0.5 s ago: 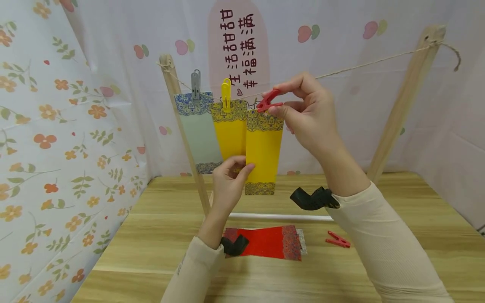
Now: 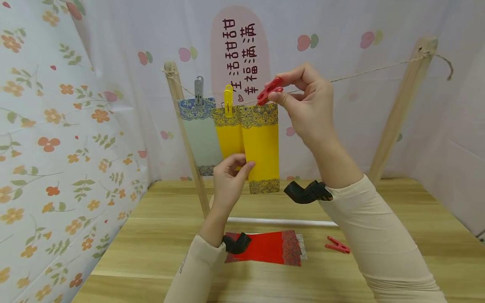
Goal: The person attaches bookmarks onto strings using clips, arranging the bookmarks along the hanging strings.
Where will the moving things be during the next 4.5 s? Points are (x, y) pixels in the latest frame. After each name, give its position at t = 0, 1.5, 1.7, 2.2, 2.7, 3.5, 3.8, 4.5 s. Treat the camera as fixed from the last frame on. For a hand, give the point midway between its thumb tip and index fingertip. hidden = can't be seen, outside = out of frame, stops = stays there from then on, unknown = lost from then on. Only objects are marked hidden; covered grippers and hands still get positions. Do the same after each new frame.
red clip: (269, 91) (264, 100) stops
left hand: (255, 162) (255, 159) (255, 160) (252, 174) (260, 205) (271, 237) (272, 244) (272, 252)
right hand: (273, 84) (266, 92) (264, 94) (266, 94) (287, 118) (321, 190) (334, 206) (335, 241)

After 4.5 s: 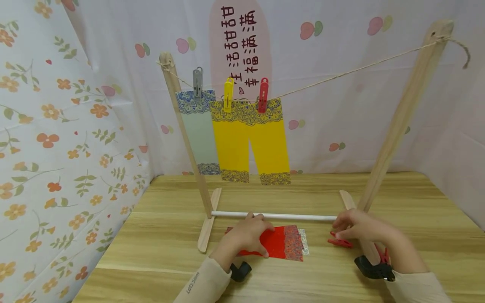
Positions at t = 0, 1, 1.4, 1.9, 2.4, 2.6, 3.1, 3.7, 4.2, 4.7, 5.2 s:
red bookmark: (269, 242) (267, 242) (265, 241) (264, 240) (263, 238) (262, 236) (264, 230) (269, 220) (270, 207) (275, 189) (279, 175)
red clip: (339, 241) (330, 241) (326, 240) (323, 231) (318, 232) (315, 232) (312, 229) (310, 223) (314, 207) (320, 180) (315, 150)
left hand: (275, 246) (264, 248) (263, 245) (261, 239) (257, 236) (257, 234) (260, 231) (262, 223) (263, 213) (266, 196) (272, 183)
right hand: (337, 234) (334, 248) (329, 244) (322, 238) (317, 237) (315, 237) (313, 235) (308, 227) (317, 208) (326, 181) (323, 149)

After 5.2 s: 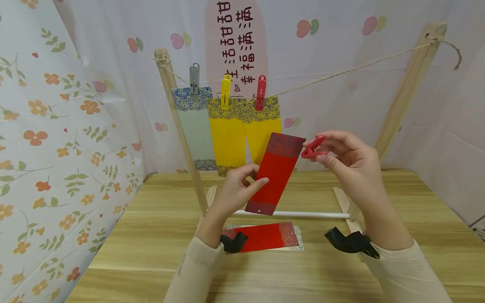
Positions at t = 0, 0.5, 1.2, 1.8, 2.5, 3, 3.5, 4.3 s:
red bookmark: (276, 173) (282, 164) (291, 150) (294, 142) stops
red clip: (313, 148) (304, 119) (300, 87) (298, 79) (296, 87) stops
left hand: (268, 181) (278, 171) (286, 160) (290, 151) (288, 147) (289, 147) (285, 167) (274, 207)
right hand: (320, 147) (312, 117) (309, 78) (305, 64) (297, 77) (296, 79) (306, 78) (340, 130)

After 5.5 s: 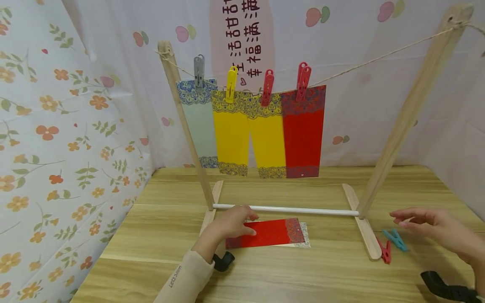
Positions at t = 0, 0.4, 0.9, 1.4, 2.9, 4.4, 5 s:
red bookmark: (265, 233) (266, 233) (266, 235) (266, 236) (259, 234) (271, 227) (281, 222)
red clip: (385, 251) (385, 251) (385, 251) (387, 252) hidden (376, 233) (367, 221)
left hand: (260, 228) (259, 233) (260, 238) (261, 239) (254, 231) (263, 224) (271, 219)
right hand: (402, 220) (395, 241) (396, 250) (398, 249) unknown

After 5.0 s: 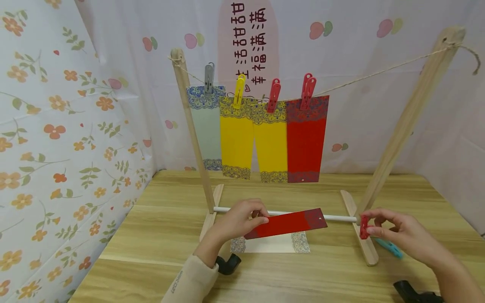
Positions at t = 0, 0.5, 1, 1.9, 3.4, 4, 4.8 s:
red bookmark: (285, 224) (297, 208) (306, 186) (320, 170) (336, 142) stops
red clip: (365, 226) (358, 204) (358, 177) (353, 138) (358, 77) (355, 77) (355, 89)
left hand: (271, 223) (282, 211) (290, 194) (306, 182) (322, 160) stops
right hand: (369, 222) (366, 199) (368, 173) (366, 133) (373, 62) (368, 57) (362, 75)

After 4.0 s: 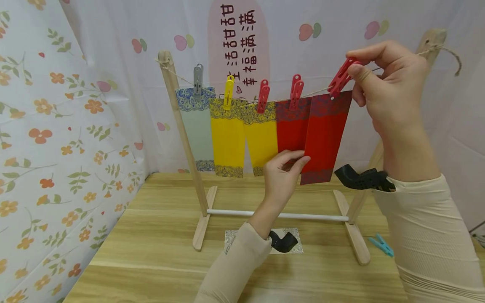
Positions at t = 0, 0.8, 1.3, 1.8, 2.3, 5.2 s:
red clip: (343, 77) (342, 89) (342, 95) (337, 89) stops
cream white bookmark: (271, 236) (271, 236) (271, 236) (271, 236) (271, 236) (262, 246)
left hand: (313, 157) (313, 157) (310, 165) (300, 181) (286, 207) (257, 243)
right hand: (354, 57) (348, 75) (351, 83) (367, 100) (380, 157) (370, 237)

